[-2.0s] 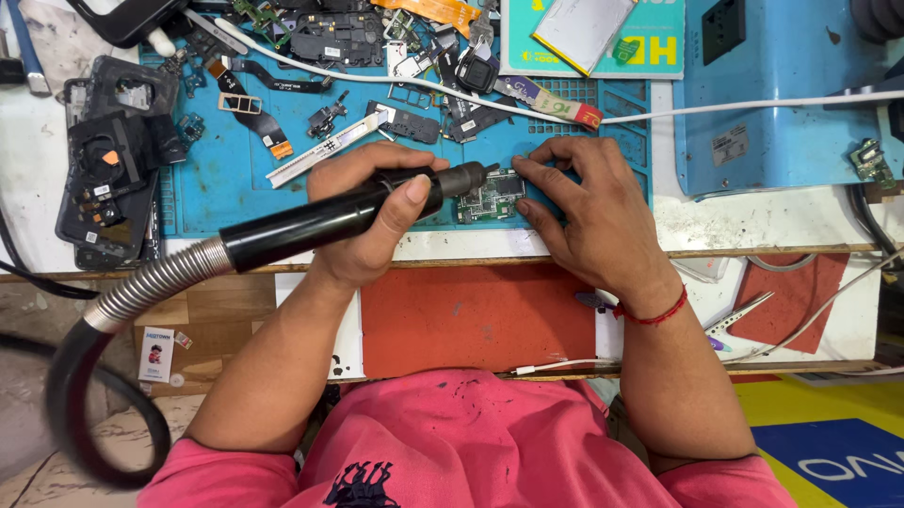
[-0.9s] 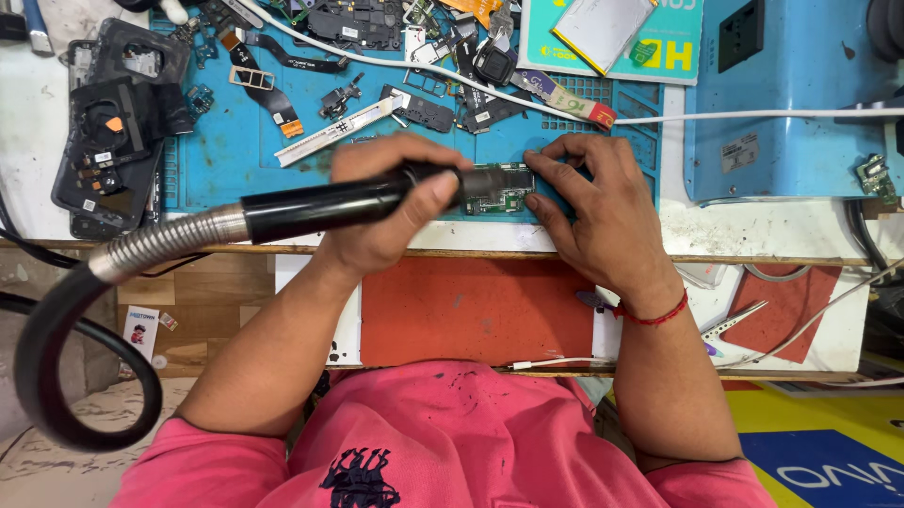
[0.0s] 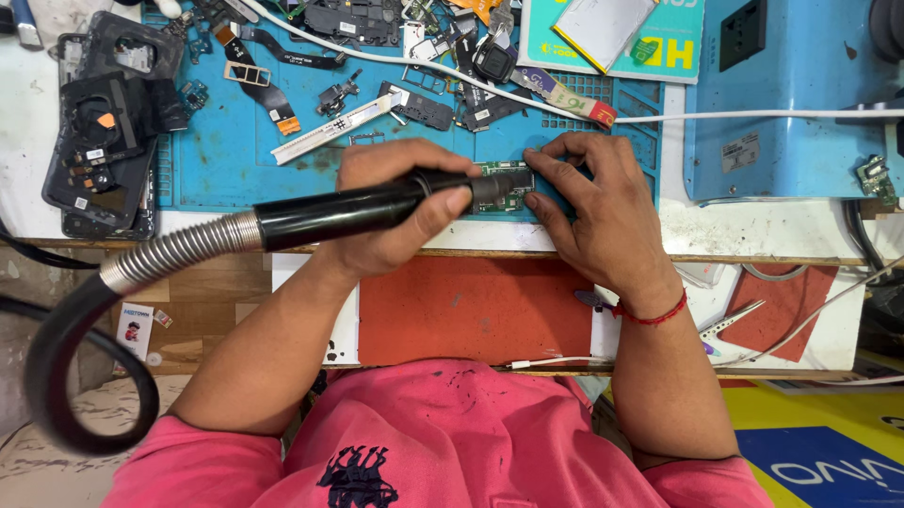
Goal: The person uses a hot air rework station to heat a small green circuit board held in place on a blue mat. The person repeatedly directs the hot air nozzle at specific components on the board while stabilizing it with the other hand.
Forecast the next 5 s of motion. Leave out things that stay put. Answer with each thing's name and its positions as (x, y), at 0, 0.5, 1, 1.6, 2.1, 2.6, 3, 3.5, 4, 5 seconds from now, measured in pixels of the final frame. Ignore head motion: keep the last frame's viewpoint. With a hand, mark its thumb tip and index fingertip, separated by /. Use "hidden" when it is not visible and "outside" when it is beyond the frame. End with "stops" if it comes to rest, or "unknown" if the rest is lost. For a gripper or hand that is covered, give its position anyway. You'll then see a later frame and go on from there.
black hot air gun with hose: (336, 214) (328, 207) (337, 212) (315, 206) (320, 202) (326, 210) (333, 210) (321, 205) (312, 206) (313, 209)
left hand: (462, 201)/(463, 171) (453, 181)/(453, 154) (461, 197)/(461, 168) (446, 177)/(451, 155) (446, 176)/(453, 154) (452, 186)/(453, 161) (459, 199)/(460, 173) (447, 180)/(451, 153) (444, 174)/(448, 147) (441, 188)/(446, 163)

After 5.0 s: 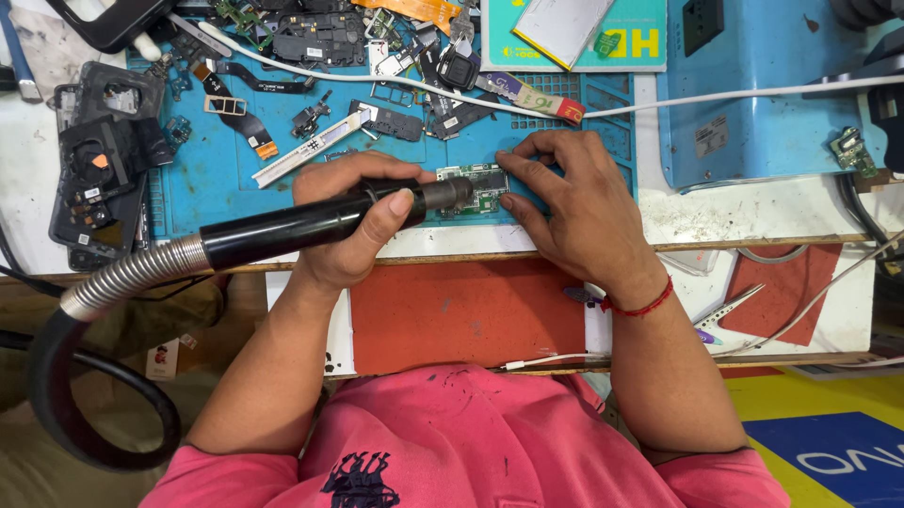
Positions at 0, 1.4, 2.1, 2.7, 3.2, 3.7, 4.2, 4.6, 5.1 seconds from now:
black hot air gun with hose: (285, 231) (299, 230) (289, 218) (299, 237) (304, 236) (316, 232) (307, 233) (305, 230) (312, 227)
left hand: (409, 201)/(415, 175) (419, 212)/(426, 191) (404, 185)/(414, 165) (422, 210)/(425, 179) (428, 218)/(435, 188) (431, 200)/(428, 168) (427, 207)/(431, 181) (424, 203)/(429, 177) (424, 189)/(422, 161)

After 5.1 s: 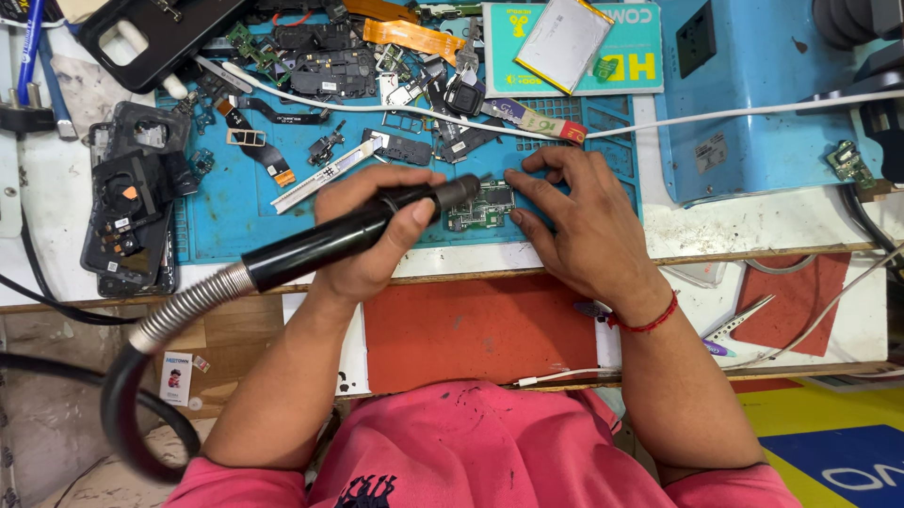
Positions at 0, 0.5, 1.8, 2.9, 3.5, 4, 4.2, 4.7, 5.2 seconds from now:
black hot air gun with hose: (321, 246) (321, 251) (316, 243) (326, 246) (311, 240) (300, 254) (292, 251) (301, 244) (280, 242)
left hand: (426, 208)/(425, 181) (442, 235)/(445, 206) (421, 201)/(424, 178) (433, 206)/(435, 185) (433, 206)/(440, 192) (419, 210)/(423, 189) (412, 216)/(423, 196) (409, 209)/(420, 187) (396, 204)/(409, 187)

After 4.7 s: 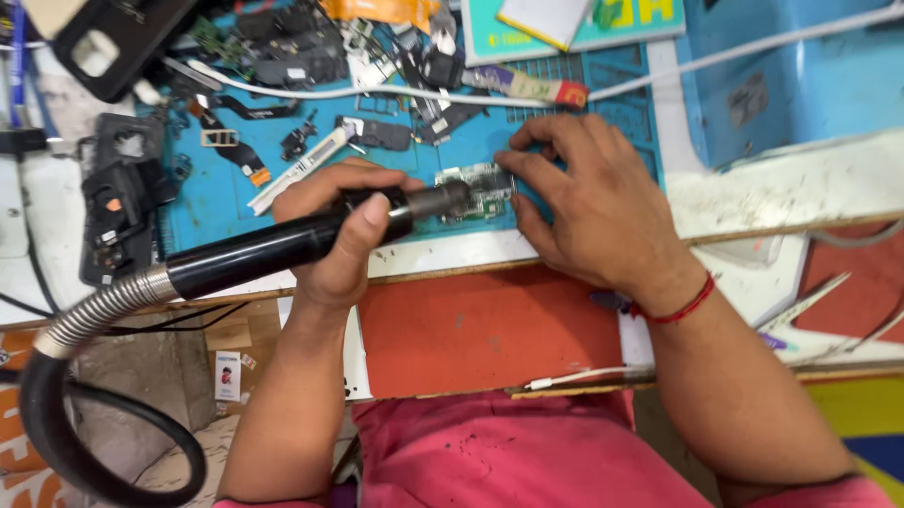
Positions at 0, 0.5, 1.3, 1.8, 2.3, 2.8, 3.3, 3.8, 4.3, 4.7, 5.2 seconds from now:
black hot air gun with hose: (266, 253) (252, 250) (257, 258) (255, 256) (268, 271) (278, 269) (264, 266) (251, 262) (257, 268) (274, 280) (265, 270)
left hand: (381, 205)/(400, 179) (368, 200)/(386, 179) (387, 222)/(396, 196) (388, 225)/(397, 198) (396, 243)/(408, 214) (396, 219)/(397, 190) (391, 232)/(402, 201) (378, 232)/(395, 212) (388, 227)/(394, 201) (392, 227)/(390, 195) (393, 241)/(400, 210)
right hand: (520, 200)/(506, 159) (505, 200)/(487, 157) (515, 204)/(489, 163) (515, 206)/(489, 165) (520, 214)/(495, 176) (515, 211)/(493, 173) stops

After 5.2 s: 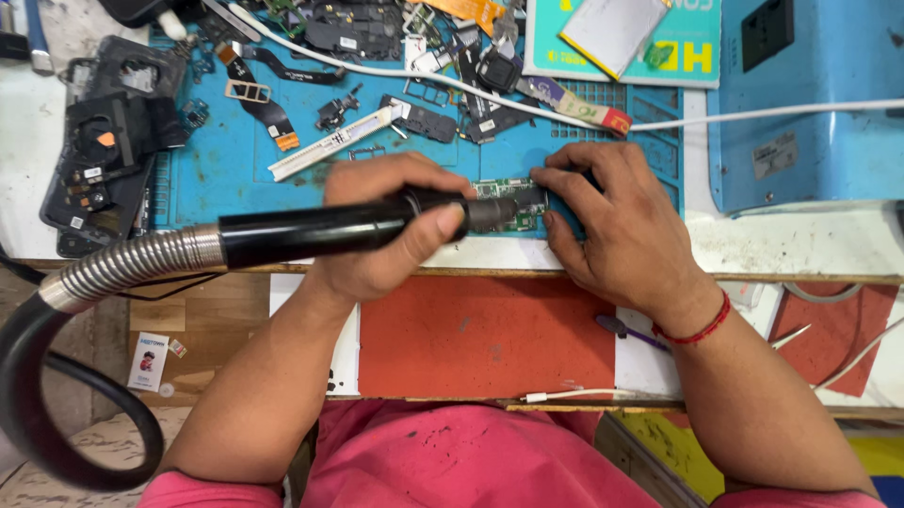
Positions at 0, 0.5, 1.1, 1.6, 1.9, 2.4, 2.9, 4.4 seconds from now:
left hand: (456, 221)/(459, 193) (457, 213)/(460, 185) (454, 206)/(460, 182) (457, 203)/(457, 180) (447, 196)/(451, 173) (451, 208)/(452, 185) (454, 221)/(454, 194) (454, 203)/(459, 177)

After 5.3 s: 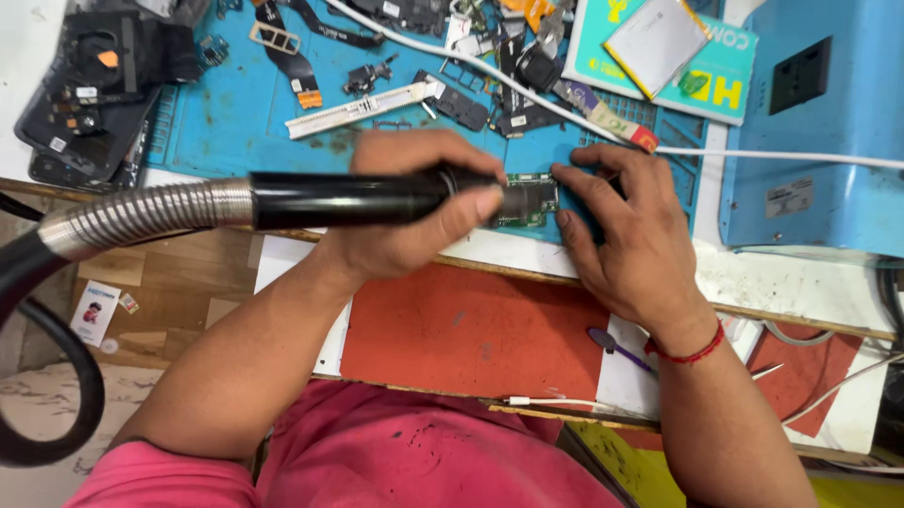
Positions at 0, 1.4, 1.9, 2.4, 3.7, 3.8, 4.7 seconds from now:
black hot air gun with hose: (342, 199) (340, 177) (357, 198) (351, 201) (339, 217) (326, 202) (335, 216)
left hand: (487, 205)/(491, 176) (491, 180)/(490, 148) (497, 225)/(500, 183) (492, 206)/(489, 175) (486, 237)/(491, 195) (478, 201)/(479, 165) (480, 233)/(483, 195)

